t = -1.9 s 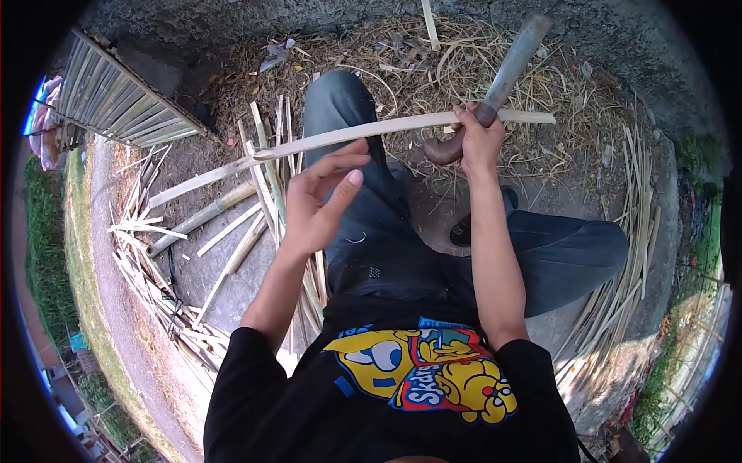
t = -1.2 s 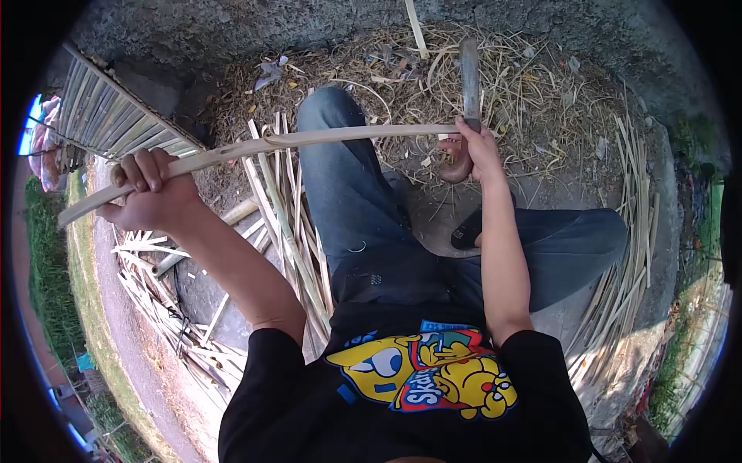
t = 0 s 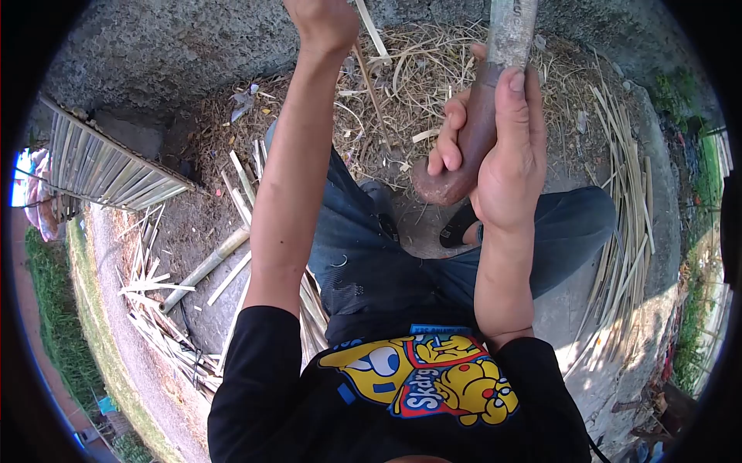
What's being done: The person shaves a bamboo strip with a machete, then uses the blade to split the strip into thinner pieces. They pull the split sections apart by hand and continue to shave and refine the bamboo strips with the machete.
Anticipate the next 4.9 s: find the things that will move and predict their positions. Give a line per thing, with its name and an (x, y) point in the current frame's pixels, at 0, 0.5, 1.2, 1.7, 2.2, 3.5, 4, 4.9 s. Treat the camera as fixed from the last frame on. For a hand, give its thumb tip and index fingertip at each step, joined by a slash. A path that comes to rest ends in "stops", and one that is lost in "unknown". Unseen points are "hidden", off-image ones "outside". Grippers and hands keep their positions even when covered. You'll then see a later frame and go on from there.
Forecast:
machete with brown wooden handle: (508, 49) (389, 126) (385, 140) (568, 54) (460, 78) (448, 71) (376, 128) (392, 51)
long pale bamboo strip: (358, 56) (353, 49) (353, 65) (358, 61) (346, 57) (345, 61) (309, 50) (297, 44)
left hand: outside outside outside outside outside outside outside/(262, 9) outside/(248, 11)
right hand: (507, 70)/(471, 59) (410, 157)/(391, 174) (425, 153)/(404, 179) (549, 104)/(461, 114) (481, 120)/(425, 147) (475, 98)/(421, 138) (391, 151)/(386, 179) (394, 75)/(371, 101)

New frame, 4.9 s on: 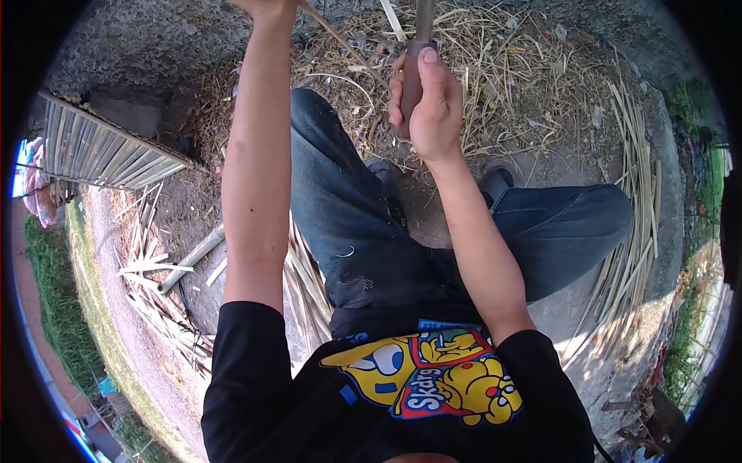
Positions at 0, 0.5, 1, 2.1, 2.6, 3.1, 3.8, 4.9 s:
machete with brown wooden handle: (424, 25) (438, 106) (454, 63) (458, 65) (418, 100) (408, 124) (405, 111) (401, 134)
long pale bamboo strip: (311, 12) (340, 3) (321, 13) (268, 33) (287, 19) (294, 21) (286, 27) (305, 19)
left hand: outside outside outside (148, 20)/(204, 12) outside outside outside outside
right hand: (426, 53)/(395, 80) (440, 126)/(428, 144) (406, 104)/(412, 110) (411, 99)/(418, 109) (405, 140)/(407, 147) (404, 156)/(409, 160) (399, 145)/(404, 149) (394, 163)/(398, 163)

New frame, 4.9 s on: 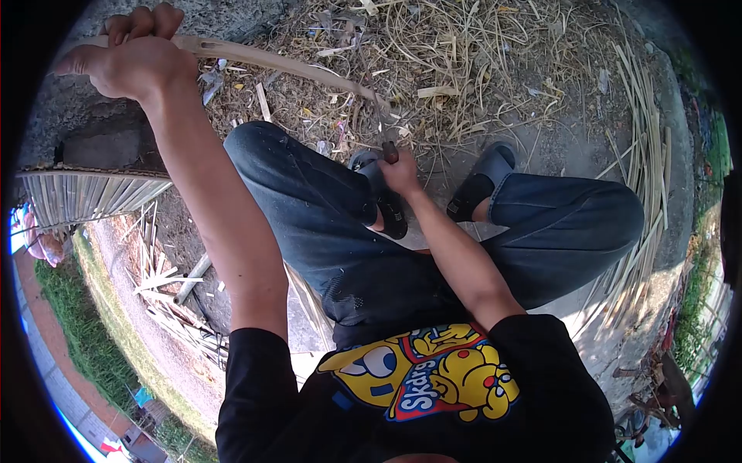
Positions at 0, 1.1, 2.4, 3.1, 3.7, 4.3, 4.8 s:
machete with brown wooden handle: (384, 125) (410, 134) (376, 101) (384, 73) (392, 89) (398, 118) (407, 141)
long pale bamboo strip: (220, 50) (209, 79) (209, 49) (233, 20) (230, 19) (225, 25) (244, 48)
right hand: (380, 159)/(385, 157) (410, 174)/(412, 177) (383, 154)/(388, 156) (376, 142)/(382, 141) (389, 148)/(397, 149) (400, 167)/(401, 172) (422, 175)/(426, 181)

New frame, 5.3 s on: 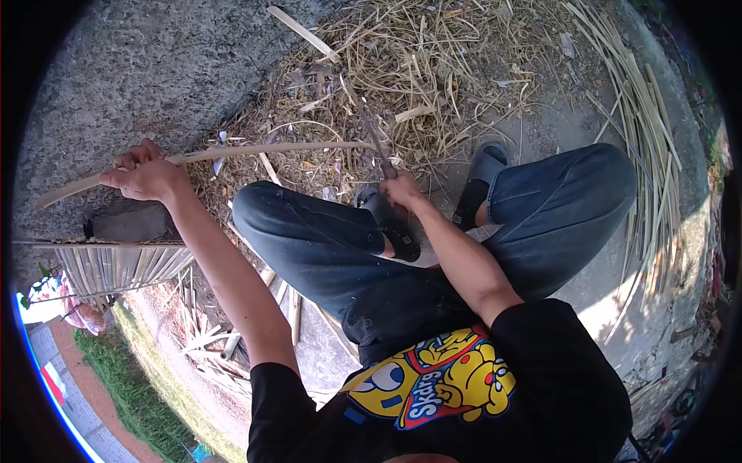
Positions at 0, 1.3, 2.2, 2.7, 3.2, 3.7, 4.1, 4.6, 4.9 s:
machete with brown wooden handle: (373, 137) (283, 130) (291, 154) (314, 124) (282, 158) (412, 64) (339, 98) (377, 83) (388, 85)
long pale bamboo strip: (220, 152) (241, 249) (280, 261) (278, 256) (279, 246) (280, 250) (284, 247) (280, 261) (287, 258)
left hand: (99, 180)/(131, 167) (165, 421)/(167, 406) (227, 404)/(224, 394) (220, 403)/(217, 390) (228, 386)/(222, 366) (231, 403)/(227, 385) (226, 390)/(224, 374) (228, 410)/(226, 397) (233, 407)/(231, 393)
right hand: (381, 184)/(384, 187) (326, 161)/(351, 161) (323, 189)/(346, 193) (349, 151)/(376, 152) (315, 185)/(342, 177) (419, 81)/(434, 111) (361, 112)/(377, 143) (390, 103)/(414, 124) (396, 96)/(405, 124)

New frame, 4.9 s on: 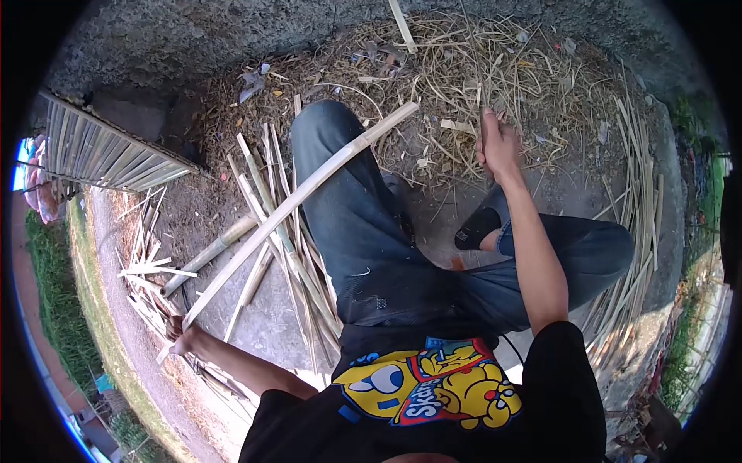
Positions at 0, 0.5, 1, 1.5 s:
machete with brown wooden handle: (482, 95) (398, 107) (434, 107) (406, 128)
long pale bamboo strip: (282, 212) (309, 186) (317, 177) (328, 169)
left hand: (167, 352)/(171, 335) (186, 304)/(194, 289) (190, 277)/(202, 254) (196, 261)/(210, 238)
right hand: (486, 107)/(478, 132) (413, 161)/(411, 158) (435, 136)/(434, 153) (415, 163)/(420, 178)

